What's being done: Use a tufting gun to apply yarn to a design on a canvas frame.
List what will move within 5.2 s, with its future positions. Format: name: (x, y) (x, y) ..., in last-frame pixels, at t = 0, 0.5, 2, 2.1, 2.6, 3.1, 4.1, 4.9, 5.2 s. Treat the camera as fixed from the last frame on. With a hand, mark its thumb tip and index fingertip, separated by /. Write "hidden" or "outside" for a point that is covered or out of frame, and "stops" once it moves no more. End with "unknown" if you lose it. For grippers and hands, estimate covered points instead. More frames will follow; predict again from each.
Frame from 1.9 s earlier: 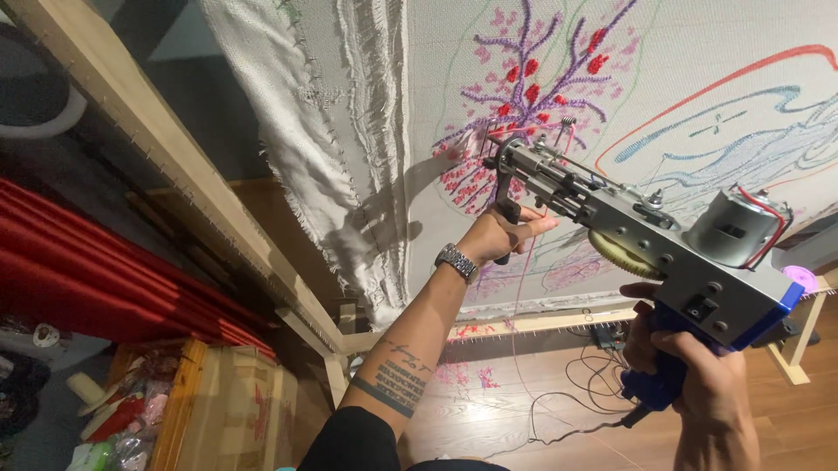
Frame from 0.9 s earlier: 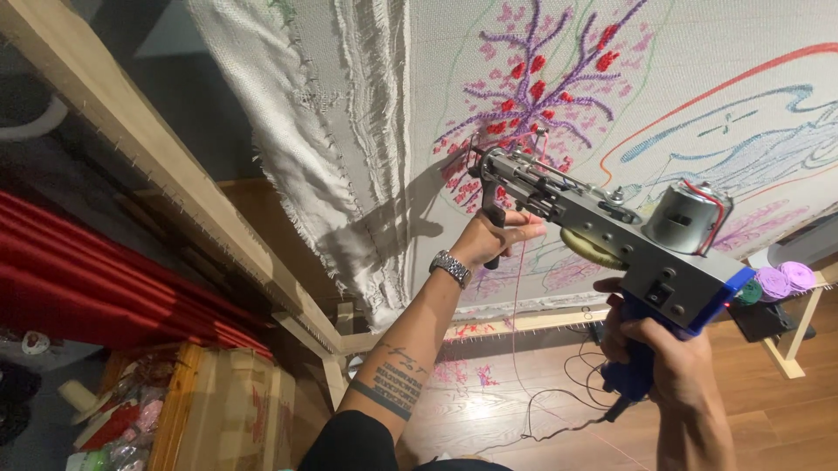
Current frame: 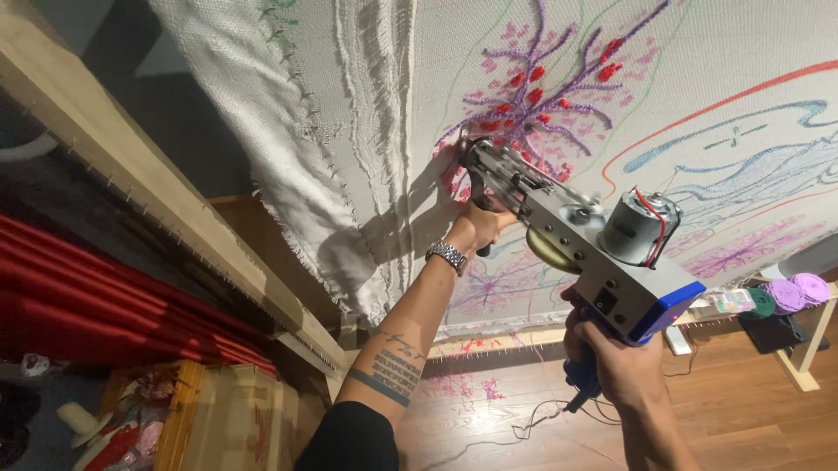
silver and blue tufting gun: (584, 256) (641, 275) (618, 277) (610, 275) (591, 275) (595, 282) (693, 337) (654, 320) (651, 313)
pink yarn strand: (537, 310) (539, 304) (544, 315) (535, 311) (538, 299) (530, 300) (564, 360) stops
left hand: (524, 205)/(516, 211) (548, 242)/(551, 243) (550, 246)/(540, 243) (543, 243)/(536, 237) (523, 229)/(521, 231) (523, 240)/(525, 230) (473, 186)/(466, 179) (468, 213)/(468, 189) (468, 203)/(474, 156)
right hand: (580, 333)/(576, 298) (650, 370)/(633, 320) (625, 370)/(613, 324) (611, 367)/(604, 322) (586, 352)/(580, 319) (591, 365)/(580, 322) (696, 441)/(671, 379) (668, 415)/(643, 352) (661, 406)/(650, 349)

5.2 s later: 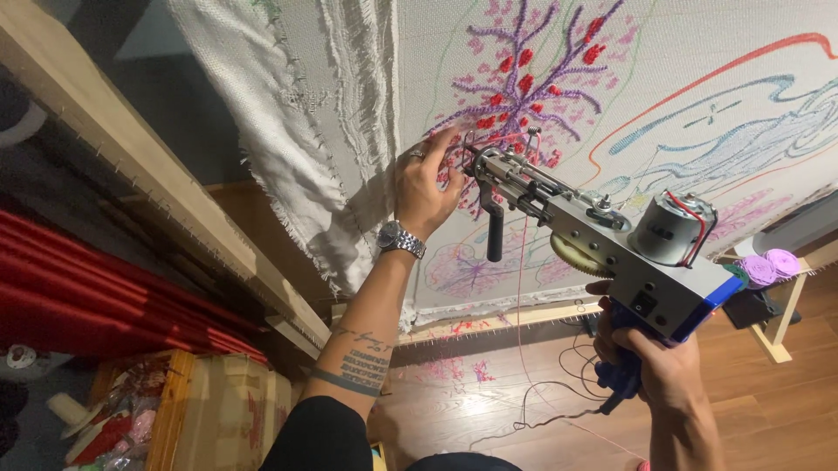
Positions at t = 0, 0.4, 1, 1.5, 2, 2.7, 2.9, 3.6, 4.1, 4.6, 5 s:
silver and blue tufting gun: (613, 259) (602, 251) (559, 250) (545, 244) (554, 246) (666, 265) (674, 269) (467, 284) (458, 311) (476, 308) (516, 292)
pink yarn strand: (520, 275) (520, 275) (512, 291) (510, 292) (524, 294) (544, 298) (557, 297) (458, 355) (453, 376) (470, 373) (474, 354)
left hand: (448, 170)/(453, 124) (450, 171)/(453, 122) (484, 216)/(491, 208) (480, 196)/(465, 217) (480, 191)/(472, 209) (558, 229)/(570, 226) (553, 231)/(562, 231) (389, 292)/(400, 320) (383, 327)/(390, 339) (405, 324)/(402, 339) (431, 295)/(438, 332)
right hand: (621, 340)/(612, 292) (610, 333)/(599, 287) (561, 325)/(562, 286) (551, 317)/(553, 279) (560, 318)/(562, 280) (674, 362)/(669, 327) (684, 362)/(678, 325) (489, 205)/(493, 159) (462, 183)/(469, 135) (470, 232)/(476, 208) (502, 375)/(504, 366)

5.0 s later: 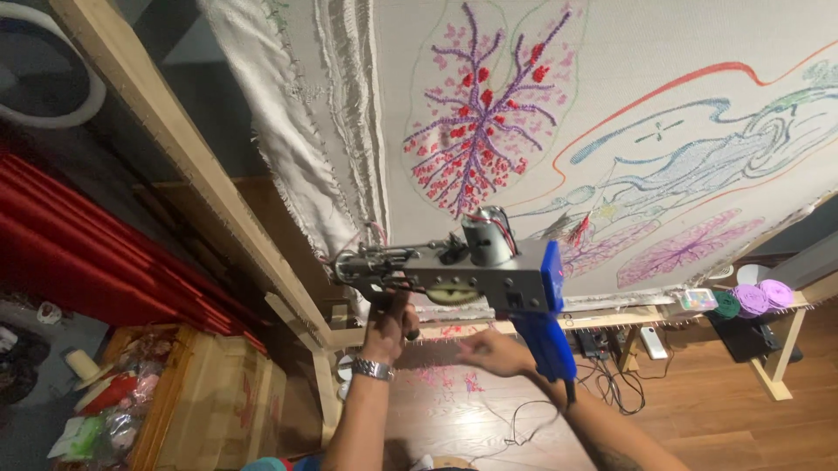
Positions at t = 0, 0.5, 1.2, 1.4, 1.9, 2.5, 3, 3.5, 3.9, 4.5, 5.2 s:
silver and blue tufting gun: (478, 283) (363, 277) (449, 321) (447, 335) (398, 315) (387, 319) (392, 313) (399, 318) stops
pink yarn strand: (440, 340) (583, 395) (607, 326) (626, 269) (523, 401) hidden hidden hidden hidden hidden hidden
left hand: (400, 280)/(403, 314) (326, 314)/(330, 326) (390, 327)/(391, 342) (385, 329)/(385, 358) (326, 341)/(342, 357) (309, 342)/(327, 353) (324, 319)/(328, 344) (324, 326)/(331, 338) (312, 326)/(332, 332) (330, 317)/(329, 338) (331, 320)/(330, 339)
right hand: (466, 363)/(470, 355) (723, 425)/(720, 443) unknown

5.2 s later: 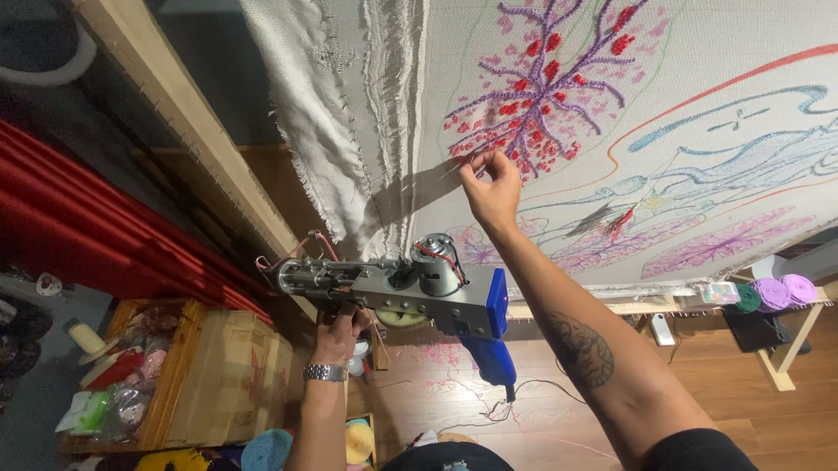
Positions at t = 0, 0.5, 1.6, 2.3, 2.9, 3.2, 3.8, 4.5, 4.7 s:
silver and blue tufting gun: (424, 304) (476, 254) (617, 293) (633, 275) (616, 271) (603, 262) (578, 236) (537, 233) (538, 229)
pink yarn strand: hidden (401, 339) (460, 334) (487, 289) (489, 285) (475, 280) (476, 264) (469, 251) (466, 248)
left hand: (354, 301)/(353, 321) (386, 270)/(392, 290) (485, 275)/(485, 279) (535, 229)/(524, 224) (511, 222)/(507, 212) (501, 217)/(498, 207) (494, 191)/(489, 189) (474, 181)/(471, 183) (479, 178)/(473, 179)
right hand: (465, 170)/(471, 167) (572, 225)/(497, 243) (624, 357)/(611, 337) (622, 352)/(623, 326) (599, 338)/(604, 319) (587, 330)/(591, 312) (560, 300)/(562, 289) (518, 300)/(518, 273) (516, 302)/(518, 275)

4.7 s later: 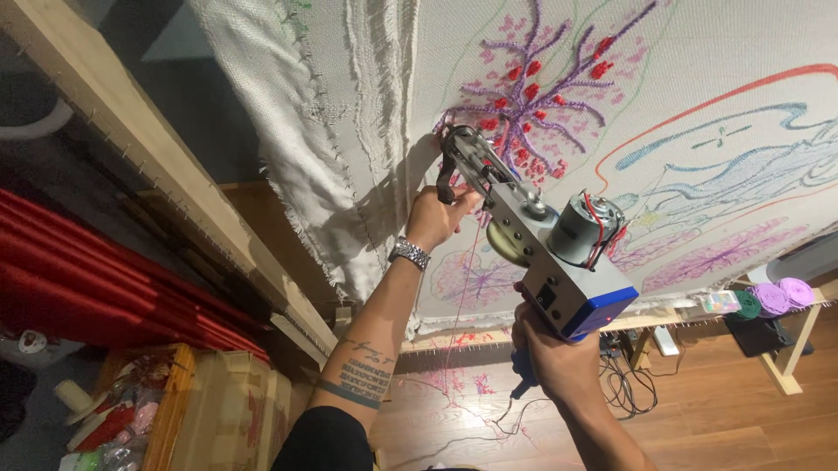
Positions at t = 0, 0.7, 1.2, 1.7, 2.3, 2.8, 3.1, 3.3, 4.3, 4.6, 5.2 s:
silver and blue tufting gun: (537, 246) (579, 249) (627, 268) (601, 260) (576, 252) (567, 251) (545, 241) (545, 239) (627, 265) (623, 270) (591, 248)
pink yarn strand: (467, 268) (478, 286) (494, 295) (489, 296) (481, 283) (479, 281) (473, 274) (474, 269) (504, 289) (493, 294) (484, 291)
left hand: (475, 200)/(470, 202) (503, 216)/(499, 193) (528, 227)/(532, 225) (523, 236)/(520, 240) (513, 221)/(506, 209) (509, 213)/(502, 206) (492, 206)/(487, 202) (492, 199)/(488, 197) (524, 228)/(529, 227) (522, 239)/(520, 243) (511, 229)/(511, 226)
right hand: (522, 319)/(521, 292) (579, 322)/(581, 290) (622, 343)/(622, 309) (602, 336)/(604, 302) (578, 316)/(578, 282) (578, 304)/(578, 275) (547, 303)/(545, 275) (541, 300)/(541, 274) (623, 334)/(618, 294) (620, 340)/(615, 300) (593, 325)/(586, 293)

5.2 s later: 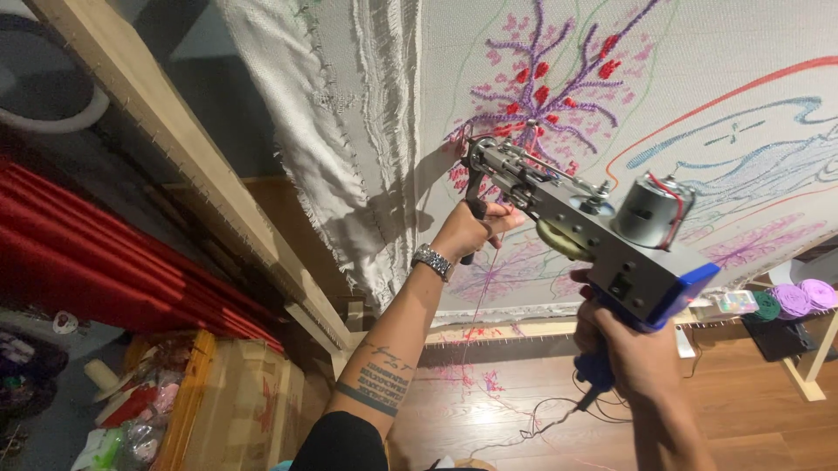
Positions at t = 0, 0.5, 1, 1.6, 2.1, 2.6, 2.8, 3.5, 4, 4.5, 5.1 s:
silver and blue tufting gun: (593, 241) (555, 236) (557, 230) (563, 229) (534, 242) (564, 231) (572, 229) (571, 229) (540, 234) (568, 233) (555, 238)
pink yarn strand: (488, 281) (487, 259) (490, 257) (495, 261) (482, 263) (476, 257) (480, 256) (492, 256) (483, 261) (491, 260) (499, 259)
left hand: (516, 221)/(516, 219) (494, 203)/(494, 201) (482, 197)/(481, 201) (476, 196)/(471, 204) (479, 197)/(479, 186) (481, 191)/(471, 197) (472, 191)/(450, 206) (480, 194)/(453, 202) (483, 182)/(467, 210) (470, 184)/(449, 203) (474, 179)/(457, 202)
right hand: (592, 314)/(587, 283) (542, 298)/(540, 277) (529, 293)/(527, 269) (531, 297)/(523, 268) (547, 302)/(552, 277) (525, 294)/(517, 265) (525, 288)/(520, 265) (536, 297)/(529, 272) (552, 297)/(560, 268) (534, 302)/(526, 277) (541, 309)/(537, 285)

